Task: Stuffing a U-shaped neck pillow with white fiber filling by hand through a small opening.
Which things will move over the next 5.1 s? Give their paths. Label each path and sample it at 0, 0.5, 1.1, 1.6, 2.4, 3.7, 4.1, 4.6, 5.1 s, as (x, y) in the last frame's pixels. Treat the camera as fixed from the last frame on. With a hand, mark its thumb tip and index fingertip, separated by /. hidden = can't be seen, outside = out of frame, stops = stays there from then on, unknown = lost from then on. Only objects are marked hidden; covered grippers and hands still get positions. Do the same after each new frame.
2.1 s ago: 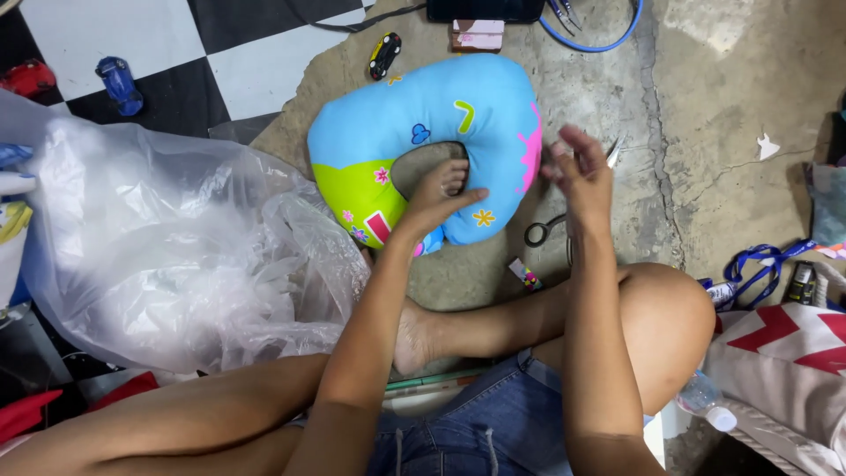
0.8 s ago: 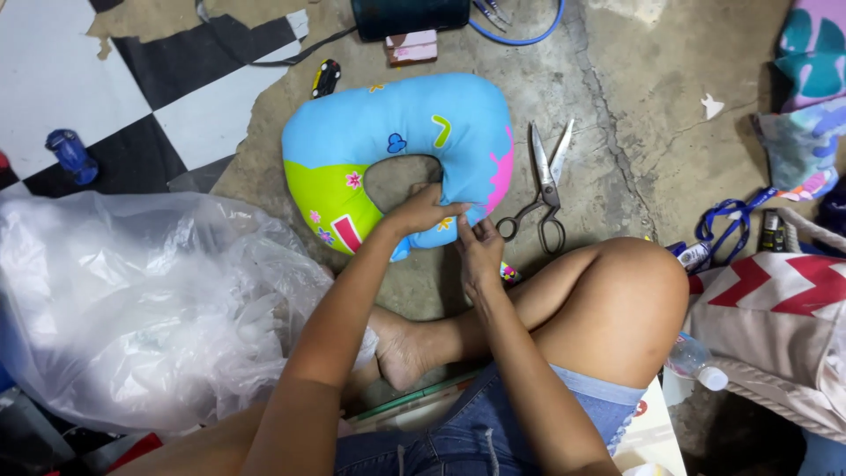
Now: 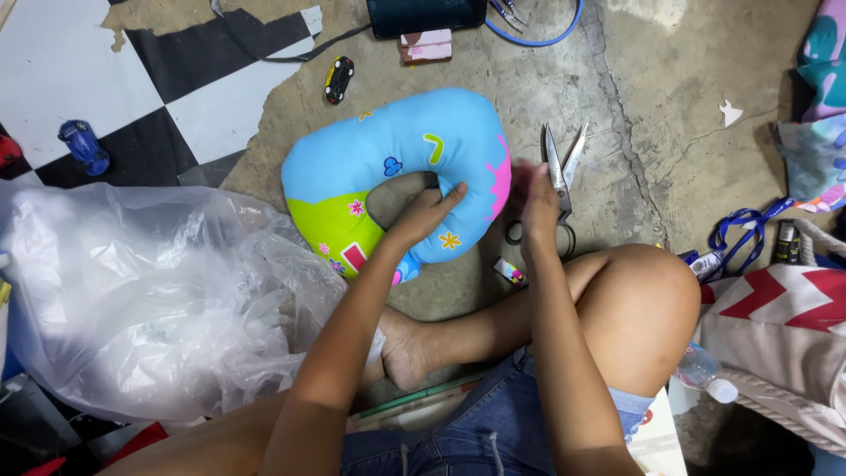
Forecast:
blue U-shaped neck pillow: (394, 138) (390, 140) (383, 143) (383, 147) (388, 148) (398, 132) (397, 136) (402, 131) (404, 124)
left hand: (473, 181)/(469, 209) (477, 229)/(470, 207) (492, 242)/(469, 230) (474, 240)/(465, 224) (474, 167)/(461, 183) (471, 167)/(470, 167) (471, 150)/(481, 160) (412, 223)/(413, 201) (279, 300)/(283, 298)
right hand: (543, 160)/(512, 160) (476, 167)/(494, 136) (466, 156)/(486, 138) (502, 138)/(485, 133) (460, 192)/(476, 148) (498, 169)/(518, 146) (470, 175)/(495, 142) (445, 176)/(479, 141) (409, 237)/(409, 207)

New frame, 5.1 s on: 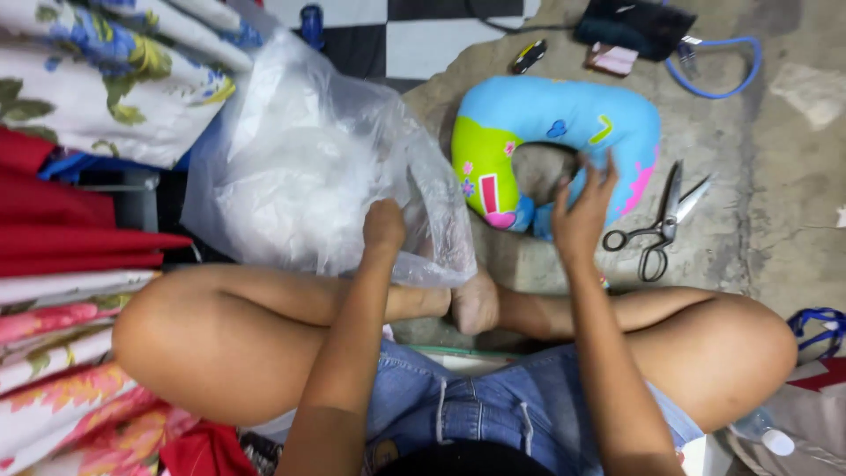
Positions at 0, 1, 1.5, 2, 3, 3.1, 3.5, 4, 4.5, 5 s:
clump of white fiber filling: hidden (403, 222) (487, 192) (605, 151) hidden hidden hidden hidden hidden hidden
left hand: (393, 213)/(394, 214) (418, 244)/(411, 177) (368, 231)/(375, 208) (575, 178)/(611, 133) (613, 177)/(586, 169) (611, 179)/(584, 173) (613, 167)/(595, 190) (609, 172)/(603, 169) (603, 169)/(588, 173) (614, 151)/(608, 178)
right hand: (564, 183)/(581, 156) (407, 219)/(404, 211) (487, 185)/(488, 182) (584, 153)/(589, 146) (637, 171)/(654, 160) (636, 171)/(652, 161) (641, 170)/(654, 159) (637, 171)/(657, 157) (637, 165)/(662, 150) (626, 165)/(657, 149)

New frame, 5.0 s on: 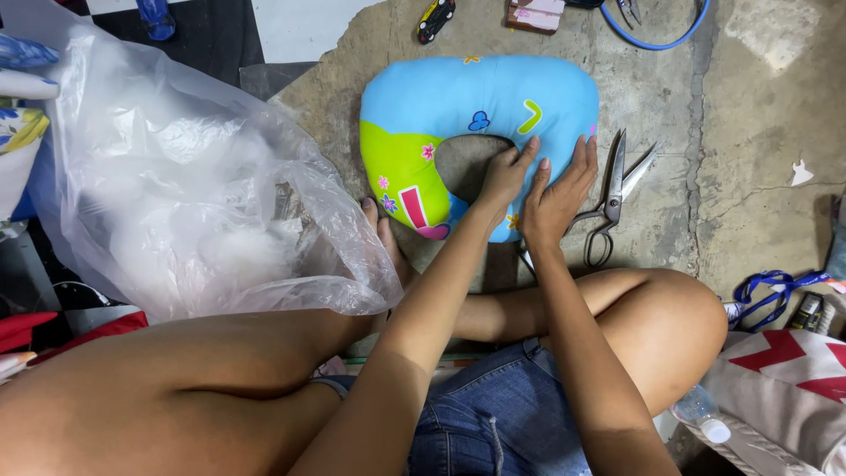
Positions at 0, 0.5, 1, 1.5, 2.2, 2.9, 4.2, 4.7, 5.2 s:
blue U-shaped neck pillow: (480, 98) (478, 96) (478, 98) (479, 98) (479, 104) (483, 107) (520, 115) (529, 108) (505, 116)
left hand: (539, 135)/(537, 165) (522, 174)/(525, 160) (518, 155)/(511, 162) (517, 166)/(520, 165) (519, 166)/(522, 168) (507, 180)/(518, 177) (549, 199)/(569, 190) (548, 160)/(582, 164) (558, 177)/(563, 165)
right hand: (549, 159)/(584, 135) (528, 156)/(548, 121) (522, 154)/(547, 121) (535, 157)/(549, 121) (593, 126)/(598, 97) (525, 126)/(554, 84) (579, 153)/(608, 123) (594, 159)/(600, 153) (572, 161)/(606, 131)

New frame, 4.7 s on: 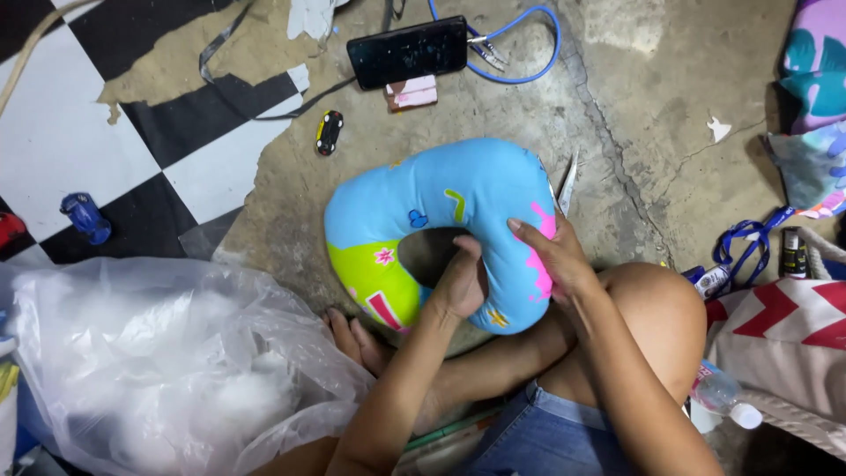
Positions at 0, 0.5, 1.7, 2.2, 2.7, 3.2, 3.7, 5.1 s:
blue U-shaped neck pillow: (434, 189) (416, 200) (408, 222) (401, 178) (408, 177) (414, 200) (436, 220) (459, 220)
left hand: (468, 231)/(507, 212) (490, 232)/(493, 216) (483, 238)/(508, 238) (459, 228)/(448, 215) (484, 257)/(473, 238) (465, 244)/(471, 247) (476, 204)/(472, 155) (572, 255)/(535, 182)
right hand: (507, 217)/(516, 201) (487, 229)/(513, 180) (477, 193)/(507, 183) (491, 155)/(518, 125) (444, 199)/(481, 144) (478, 193)/(499, 204) (486, 228)/(499, 199) outside

